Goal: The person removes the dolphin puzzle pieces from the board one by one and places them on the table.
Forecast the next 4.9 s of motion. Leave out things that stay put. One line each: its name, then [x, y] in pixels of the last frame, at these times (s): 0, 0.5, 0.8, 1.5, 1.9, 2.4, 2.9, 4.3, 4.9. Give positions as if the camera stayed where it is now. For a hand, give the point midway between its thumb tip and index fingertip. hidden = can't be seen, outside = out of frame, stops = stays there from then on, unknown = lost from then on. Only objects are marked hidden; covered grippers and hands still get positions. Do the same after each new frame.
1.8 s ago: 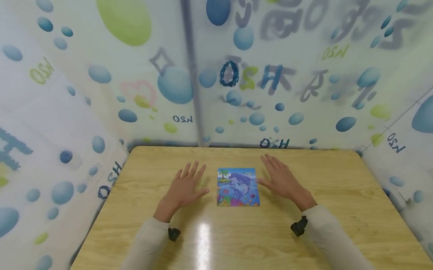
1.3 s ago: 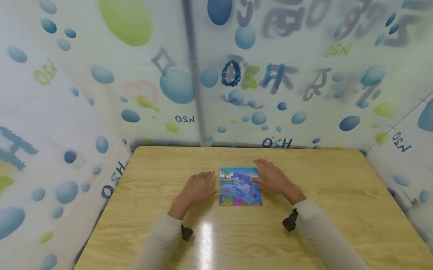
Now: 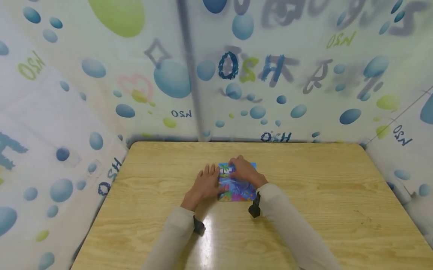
palm tree corner puzzle piece: [225, 170] [224, 169] [226, 169] [232, 167] [252, 167] [267, 167] stops
right hand: [225, 170] [225, 169] [225, 169] [233, 166] [252, 167] [268, 167] [267, 168] [236, 171] [236, 171]

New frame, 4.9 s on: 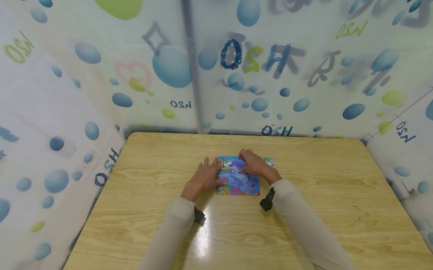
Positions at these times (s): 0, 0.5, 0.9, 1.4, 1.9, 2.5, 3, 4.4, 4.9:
dolphin head puzzle piece: [237, 163] [236, 163] [237, 162] [237, 162] [240, 161] [263, 158] [280, 160] [284, 163] [284, 163]
right hand: [236, 165] [235, 164] [237, 163] [237, 162] [240, 159] [264, 156] [281, 158] [267, 162] [248, 166]

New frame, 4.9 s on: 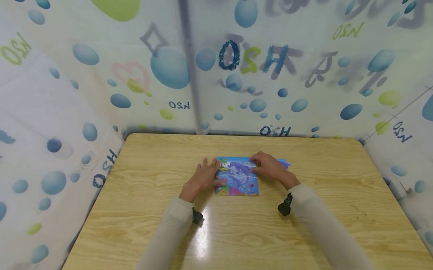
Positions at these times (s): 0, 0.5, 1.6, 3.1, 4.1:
blue sky corner puzzle piece: [249, 164] [249, 164] [247, 165] [290, 161] [296, 164]
right hand: [246, 166] [244, 167] [245, 164] [288, 161] [295, 164]

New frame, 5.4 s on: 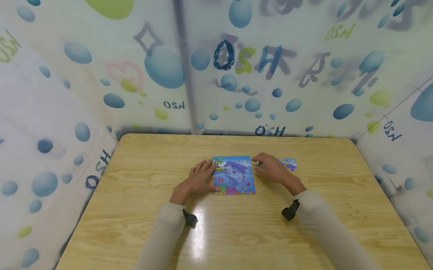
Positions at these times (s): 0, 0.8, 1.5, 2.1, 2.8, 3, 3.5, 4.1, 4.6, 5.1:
blue shoreline edge puzzle piece: [220, 175] [220, 175] [220, 175] [224, 170] [256, 173] [260, 174] [264, 175] stops
right hand: [249, 165] [220, 174] [220, 174] [222, 171] [254, 173] [259, 175] [263, 176] [261, 172] [239, 173] [230, 175]

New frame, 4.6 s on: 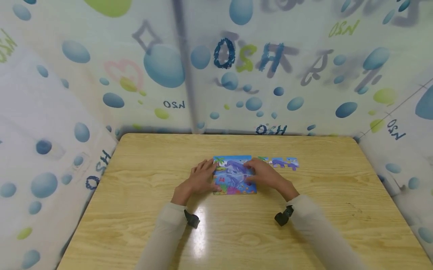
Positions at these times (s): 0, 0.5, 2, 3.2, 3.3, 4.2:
dolphin belly center puzzle piece: [235, 175] [234, 174] [244, 170] [280, 176] stops
right hand: [240, 173] [231, 175] [243, 172] [280, 178] stops

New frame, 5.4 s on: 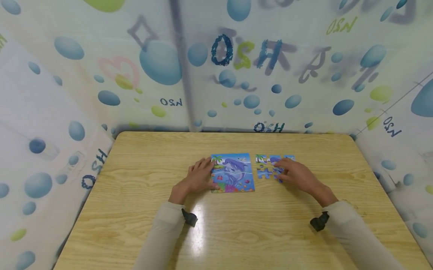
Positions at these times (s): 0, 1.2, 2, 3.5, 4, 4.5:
dolphin tail edge puzzle piece: [246, 173] [246, 173] [245, 172] [242, 170] [252, 166] [273, 168]
right hand: [272, 173] [243, 172] [242, 171] [240, 171] [251, 166] [270, 167]

